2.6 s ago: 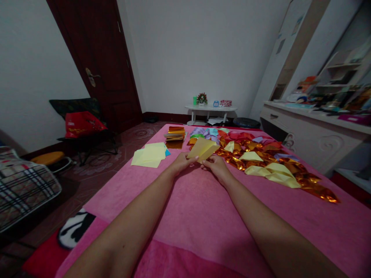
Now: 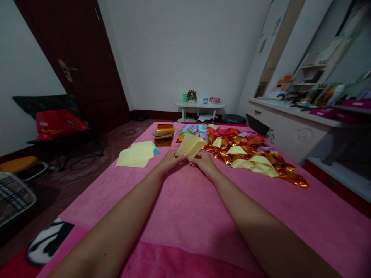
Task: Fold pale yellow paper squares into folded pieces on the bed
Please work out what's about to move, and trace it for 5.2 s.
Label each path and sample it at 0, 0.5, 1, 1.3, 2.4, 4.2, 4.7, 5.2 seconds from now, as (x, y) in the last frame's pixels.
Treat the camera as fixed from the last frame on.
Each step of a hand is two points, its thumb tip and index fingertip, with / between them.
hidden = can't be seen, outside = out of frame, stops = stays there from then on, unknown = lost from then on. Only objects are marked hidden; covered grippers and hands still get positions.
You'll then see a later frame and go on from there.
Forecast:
pale yellow paper square: (191, 146) (191, 146) (190, 146) (190, 146) (195, 143) (194, 143) (193, 155) (196, 157)
left hand: (188, 154)/(188, 159) (188, 155)/(187, 159) (188, 154)/(187, 159) (188, 154)/(187, 159) (186, 149)/(190, 158) (186, 148)/(184, 146) unknown
right hand: (189, 158)/(189, 158) (189, 159)/(188, 158) (189, 159)/(188, 158) (190, 159)/(188, 158) (192, 155)/(193, 159) (192, 153)/(193, 147) (195, 153)/(195, 153) (198, 151)/(195, 151)

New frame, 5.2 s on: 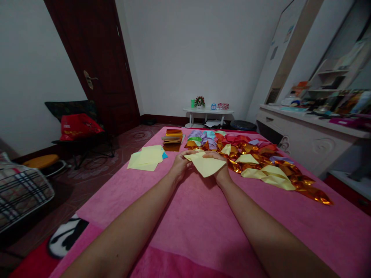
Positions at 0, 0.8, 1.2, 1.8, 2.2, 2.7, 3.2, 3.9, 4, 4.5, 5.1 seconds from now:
pale yellow paper square: (205, 164) (202, 165) (200, 166) (201, 171) (201, 170) (200, 169) (202, 170) (197, 168) stops
left hand: (197, 157)/(194, 153) (196, 157)/(196, 160) (198, 161)/(198, 163) (197, 160)/(196, 163) (197, 160)/(197, 163) (197, 160)/(196, 163) (196, 154)/(200, 159) (196, 156)/(195, 158) (195, 155)/(194, 159) (189, 157)/(185, 155) (192, 154)/(190, 153)
right hand: (207, 158)/(204, 158) (208, 157)/(214, 145) (207, 162)/(202, 150) (205, 164)/(201, 154) (203, 163)/(201, 155) (204, 165)/(199, 156) (205, 161)/(203, 156) (206, 159)/(204, 157) (206, 159)/(203, 157) (208, 161)/(208, 157) (207, 158)/(207, 154)

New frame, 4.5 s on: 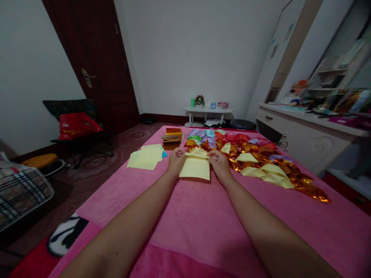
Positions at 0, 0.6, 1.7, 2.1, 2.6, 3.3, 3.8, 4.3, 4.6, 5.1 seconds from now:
pale yellow paper square: (195, 165) (197, 165) (198, 155) (201, 159) (202, 159) (202, 161) (202, 162) (203, 164) (203, 164) (202, 168)
left hand: (188, 156)/(184, 154) (191, 153)/(190, 152) (193, 149)/(194, 153) (195, 153)/(193, 151) (199, 159)/(194, 147) (196, 156)/(194, 153) (193, 159)/(197, 156) (192, 162)/(199, 159) (198, 159)/(199, 159) (202, 162)/(197, 152)
right hand: (208, 159)/(208, 156) (207, 157)/(207, 153) (208, 155)/(207, 145) (209, 152)/(214, 143) (209, 154)/(211, 145) (207, 155)/(210, 144) (207, 155)/(208, 147) (208, 152)/(205, 151) (208, 154)/(210, 149) (201, 161)/(204, 152)

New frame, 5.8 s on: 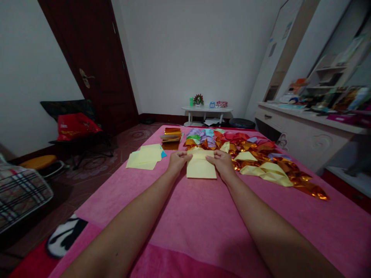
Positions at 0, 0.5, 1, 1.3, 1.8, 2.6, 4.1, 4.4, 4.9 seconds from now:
pale yellow paper square: (201, 164) (199, 164) (198, 153) (200, 150) (196, 161) (200, 164) (200, 163) stops
left hand: (195, 155)/(191, 157) (191, 157)/(193, 150) (192, 151)/(193, 152) (194, 152)/(198, 155) (195, 148)/(202, 154) (198, 160)/(195, 155) (197, 157)/(196, 156) (197, 157)/(193, 152) (195, 154)/(194, 159)
right hand: (206, 157)/(208, 155) (210, 156)/(206, 151) (213, 150)/(210, 143) (202, 154)/(202, 148) (205, 163)/(204, 163) (206, 155)/(207, 160) (209, 150)/(207, 152) (206, 153)/(206, 152) (203, 157)/(204, 154)

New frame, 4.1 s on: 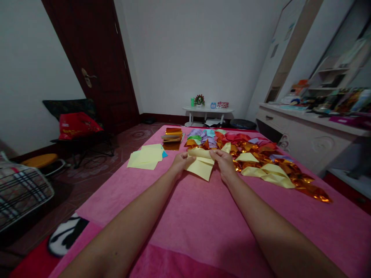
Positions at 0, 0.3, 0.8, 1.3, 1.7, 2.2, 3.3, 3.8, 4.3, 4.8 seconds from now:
pale yellow paper square: (201, 164) (199, 163) (200, 162) (206, 174) (202, 186) (202, 183) (202, 179) stops
left hand: (198, 158)/(197, 156) (198, 158)/(194, 153) (196, 154)/(195, 159) (197, 166)/(191, 171) (192, 178)/(192, 169) (179, 184)/(196, 178) (193, 180)/(188, 182) (194, 177)/(189, 183) (194, 175)/(189, 183) (192, 179)/(187, 182)
right hand: (210, 151)/(208, 153) (207, 153)/(207, 153) (204, 158)/(205, 155) (211, 166)/(213, 157) (214, 177)/(214, 175) (223, 194)/(209, 180) (215, 183)/(215, 187) (216, 181)/(214, 185) (216, 179)/(215, 185) (215, 182)/(218, 187)

